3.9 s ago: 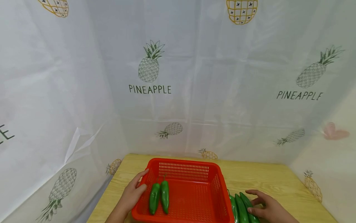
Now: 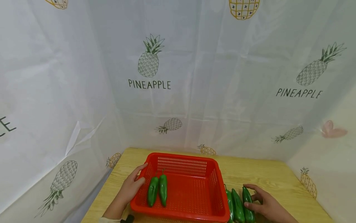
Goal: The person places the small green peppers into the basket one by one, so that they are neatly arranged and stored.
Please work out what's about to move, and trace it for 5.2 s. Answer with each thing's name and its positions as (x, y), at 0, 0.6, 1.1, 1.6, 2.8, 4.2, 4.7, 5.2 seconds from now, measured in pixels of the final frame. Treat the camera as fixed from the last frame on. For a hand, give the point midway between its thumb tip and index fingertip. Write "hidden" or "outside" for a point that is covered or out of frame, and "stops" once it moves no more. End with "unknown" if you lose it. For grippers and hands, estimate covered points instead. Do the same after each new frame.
small green pepper: (248, 205) (250, 200) (242, 184) (227, 171) (176, 172) (172, 179) (174, 185) (173, 186)
right hand: (249, 197) (251, 191) (242, 176) (227, 163) (174, 165) (170, 174) (170, 181) (170, 182)

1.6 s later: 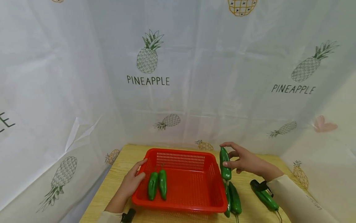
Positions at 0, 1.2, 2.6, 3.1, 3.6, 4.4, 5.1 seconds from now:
small green pepper: (225, 164) (176, 166) (172, 173) (173, 179) (172, 180) stops
right hand: (224, 157) (174, 159) (169, 168) (169, 175) stops

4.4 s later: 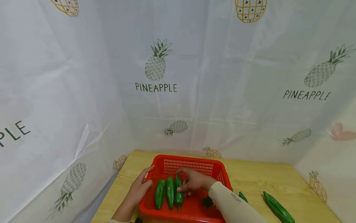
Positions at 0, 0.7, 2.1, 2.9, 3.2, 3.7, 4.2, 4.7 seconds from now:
right hand: (177, 186) (177, 185) (177, 183) (183, 175) (199, 171) (233, 182) (247, 196) (247, 202)

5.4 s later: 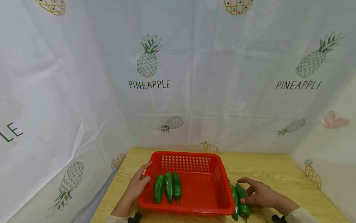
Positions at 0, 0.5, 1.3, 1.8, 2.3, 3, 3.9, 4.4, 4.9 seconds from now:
small green pepper: (243, 201) (243, 202) (242, 203) (242, 203) (243, 202) (244, 197) (226, 175) (204, 166) (184, 168)
right hand: (243, 193) (241, 194) (241, 193) (240, 193) (243, 191) (246, 186) (229, 164) (206, 156) (186, 159)

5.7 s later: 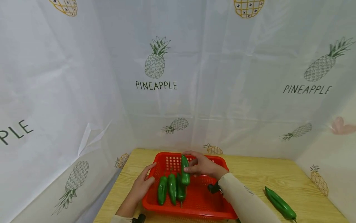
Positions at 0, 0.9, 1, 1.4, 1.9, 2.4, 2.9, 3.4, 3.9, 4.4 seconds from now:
small green pepper: (185, 171) (184, 178) (184, 179) (186, 183) (187, 186) (187, 187) stops
right hand: (184, 165) (182, 173) (182, 173) (184, 177) (185, 181) (186, 183) (186, 183) (186, 185) (186, 185) (189, 183)

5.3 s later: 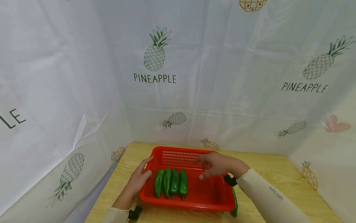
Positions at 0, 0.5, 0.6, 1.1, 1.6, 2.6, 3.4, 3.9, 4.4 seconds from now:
right hand: (198, 173) (229, 172) (237, 174) (269, 188) (274, 193) (269, 193) (265, 194) stops

